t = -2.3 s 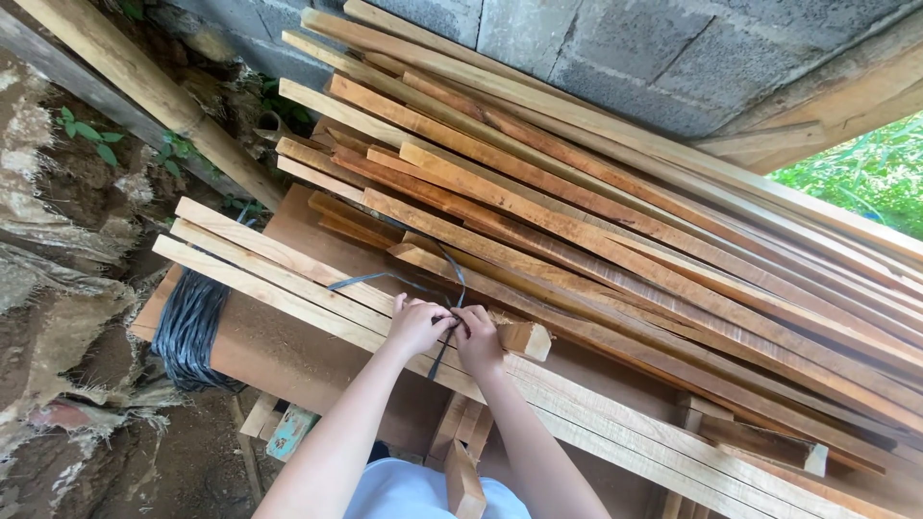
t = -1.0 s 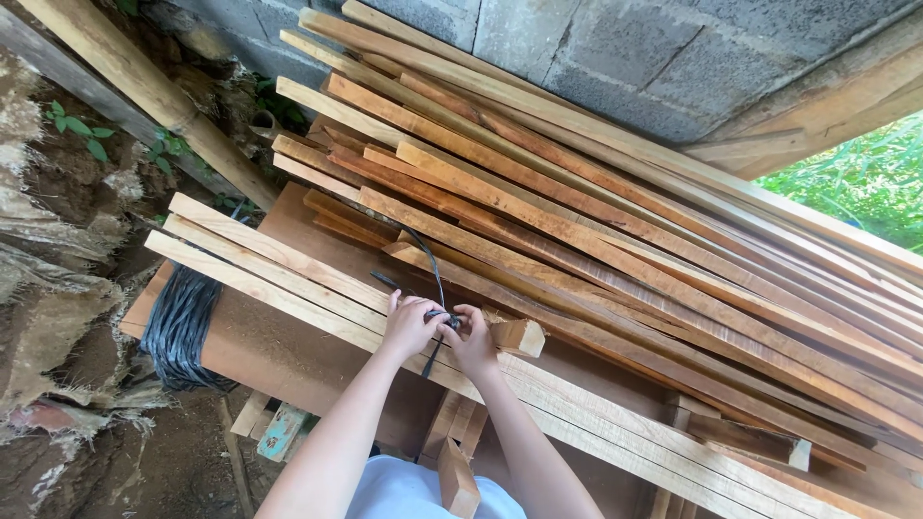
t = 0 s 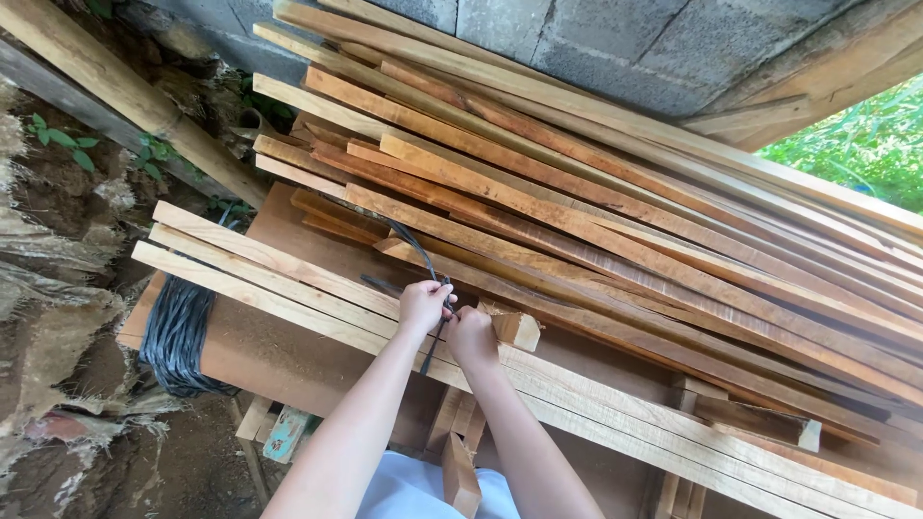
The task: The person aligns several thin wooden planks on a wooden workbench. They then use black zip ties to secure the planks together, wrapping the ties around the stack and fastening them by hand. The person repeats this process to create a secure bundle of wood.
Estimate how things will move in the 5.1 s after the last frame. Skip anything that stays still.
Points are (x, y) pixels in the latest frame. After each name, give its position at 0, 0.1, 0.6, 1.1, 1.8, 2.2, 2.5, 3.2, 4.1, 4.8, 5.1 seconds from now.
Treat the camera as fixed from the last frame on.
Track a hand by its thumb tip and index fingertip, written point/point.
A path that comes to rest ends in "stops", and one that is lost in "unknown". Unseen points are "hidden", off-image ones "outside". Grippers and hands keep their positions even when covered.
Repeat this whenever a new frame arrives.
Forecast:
left hand: (452, 290)/(447, 289) (450, 289)/(446, 289) (444, 273)/(440, 273) (436, 264)/(433, 269) (455, 275)/(454, 275) (449, 304)/(442, 300) (450, 310)/(445, 311) (456, 312)/(452, 310) (404, 357)/(401, 329) (222, 330)/(227, 326) (185, 318)/(179, 310)
right hand: (456, 321)/(455, 325) (453, 319)/(455, 324) (448, 342)/(454, 348) (449, 336)/(444, 349) (447, 294)/(451, 296) (451, 277)/(442, 288) (452, 270)/(441, 280) (456, 264)/(445, 274) (452, 374)/(457, 312) (252, 344)/(262, 327) (215, 327)/(223, 322)

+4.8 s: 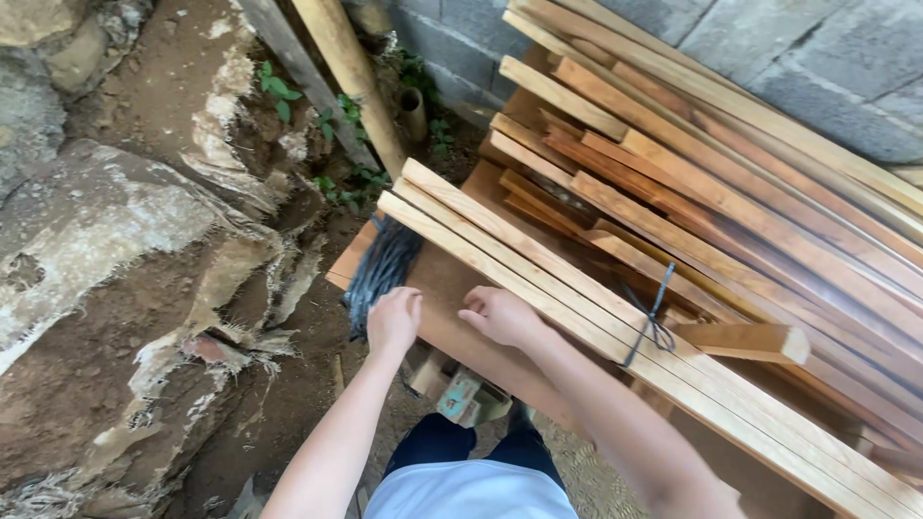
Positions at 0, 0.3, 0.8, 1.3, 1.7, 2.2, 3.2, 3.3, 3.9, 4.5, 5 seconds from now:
black plastic tie strip: hidden hidden (407, 290) (545, 312) (712, 381) (751, 415) (783, 440) (785, 451) outside (833, 494) outside
left hand: (419, 300)/(420, 297) (376, 282)/(370, 273) (409, 303)/(412, 303) (505, 303)/(503, 305) (721, 412)/(718, 397) (772, 474)/(766, 446) (800, 487)/(773, 482) (777, 470)/(763, 477) outside outside outside
right hand: (465, 319)/(469, 305) (403, 295)/(406, 293) (411, 263)/(422, 269) (520, 284)/(522, 291) (731, 400)/(721, 405) (781, 452)/(772, 451) (790, 509)/(791, 489) outside/(807, 497) outside (847, 506)/(829, 494) outside

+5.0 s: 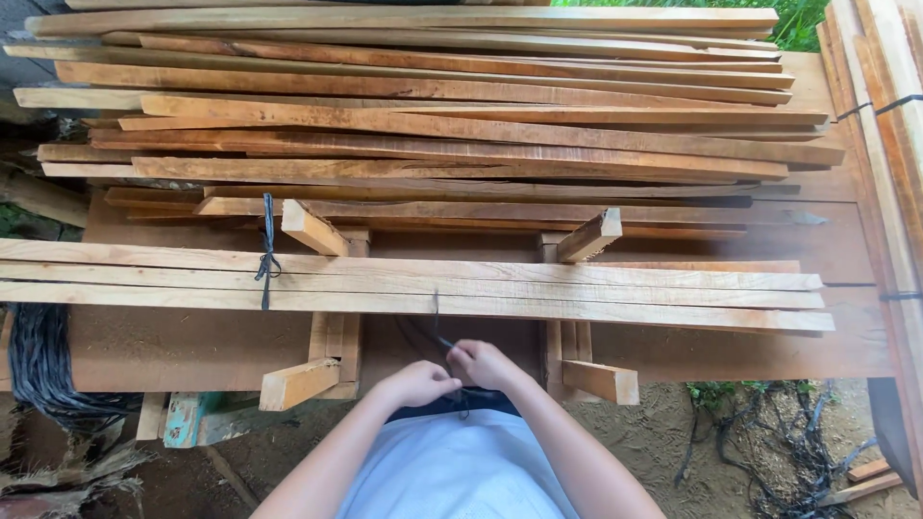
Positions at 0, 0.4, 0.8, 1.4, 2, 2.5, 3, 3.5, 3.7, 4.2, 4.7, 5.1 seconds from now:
black plastic tie strip: (448, 353) (459, 400) (466, 381) (471, 362) (477, 340) (495, 279) (499, 249) (479, 252) (488, 251) (480, 252) (463, 234) (471, 250)
left hand: (458, 384)/(450, 393) (461, 289)/(461, 287) (480, 257)/(468, 270) (484, 251)/(490, 264) (478, 247)/(481, 265) (479, 255)/(493, 273) (485, 264)/(487, 284) (469, 230)/(480, 247) (457, 220)/(469, 234) (466, 230)/(473, 235) (498, 248)/(504, 256) (483, 257)/(479, 268)
right hand: (451, 352)/(450, 361) (491, 328)/(485, 331) (486, 322)/(488, 320) (484, 332)/(477, 329) (479, 355)/(472, 362) (508, 210)/(498, 226) (573, 174)/(532, 186) (480, 277)/(480, 271) (485, 277)/(482, 276) (485, 274)/(482, 274) (478, 275)/(476, 283) (480, 264)/(476, 274)

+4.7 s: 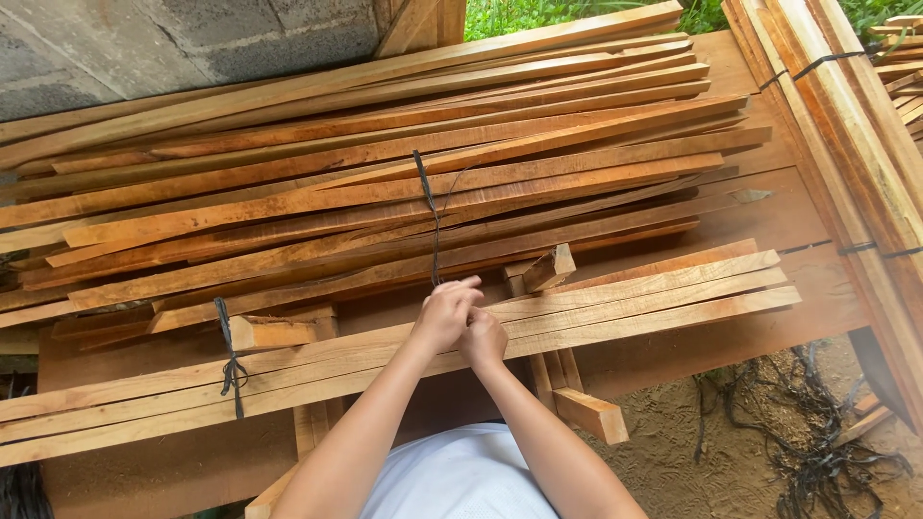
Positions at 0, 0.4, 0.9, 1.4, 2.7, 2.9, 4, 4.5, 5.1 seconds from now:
black plastic tie strip: (437, 280) (449, 293) (456, 302) (454, 304) (453, 310) (458, 302) (451, 316) (457, 309) (455, 303)
left hand: (473, 292)/(481, 297) (462, 298)/(460, 307) (457, 302)/(457, 304) (453, 314)/(456, 309) (453, 307)/(453, 308) (456, 302)/(457, 305) (451, 293)/(459, 296) (461, 323)/(460, 317) (455, 257)/(463, 269)
right hand: (459, 318)/(459, 325) (458, 309)/(456, 317) (468, 305)/(464, 317) (457, 309)/(467, 312) (459, 323)/(456, 309) (459, 312)/(451, 308) (446, 338)/(448, 339) stops

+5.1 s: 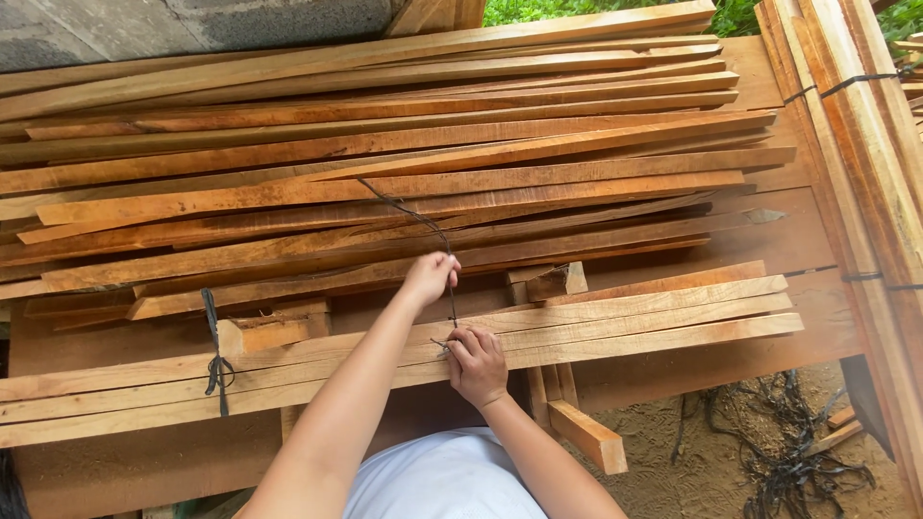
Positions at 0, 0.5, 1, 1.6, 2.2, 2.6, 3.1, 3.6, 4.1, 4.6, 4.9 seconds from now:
left hand: (453, 260)/(461, 273) (457, 318)/(451, 314) (457, 293)/(463, 309) (455, 297)/(461, 306) (448, 295)/(455, 304) (457, 327)/(448, 319) (458, 307)/(462, 309) (457, 310)/(463, 308) (455, 308)/(460, 307) (444, 289)/(453, 299) (436, 278)/(448, 290)
right hand: (447, 349)/(446, 346) (445, 347)/(443, 344) (445, 344)/(445, 343) (464, 317)/(453, 329) (449, 351)/(449, 357) (449, 349)/(449, 355) (450, 350)/(449, 356) (458, 325)/(454, 340) (454, 351)/(451, 355) (456, 299)/(459, 295) (450, 301)/(451, 315)

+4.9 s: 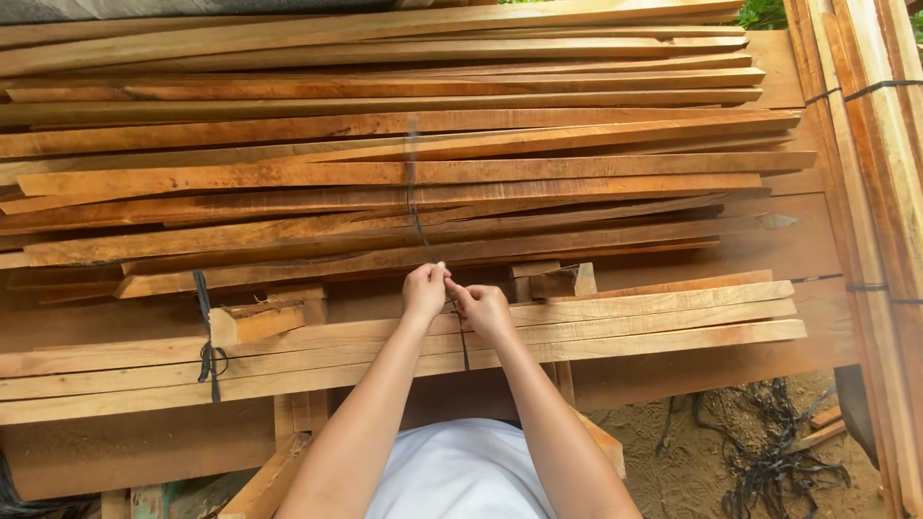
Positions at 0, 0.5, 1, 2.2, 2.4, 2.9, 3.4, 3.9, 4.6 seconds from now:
left hand: (439, 266)/(451, 278) (451, 308)/(457, 300) (454, 302)/(454, 293) (455, 302)/(457, 300) (456, 302)/(457, 300) (454, 300)/(455, 300) (445, 295)/(446, 297) (452, 285)/(453, 290) (453, 279)/(449, 281)
right hand: (453, 290)/(453, 305) (463, 290)/(454, 296) (462, 290)/(457, 295) (462, 309)/(464, 313) (463, 311)/(466, 315) (462, 302)/(456, 279) (472, 326)/(462, 324) (462, 326)/(468, 330) (460, 331)/(468, 327)

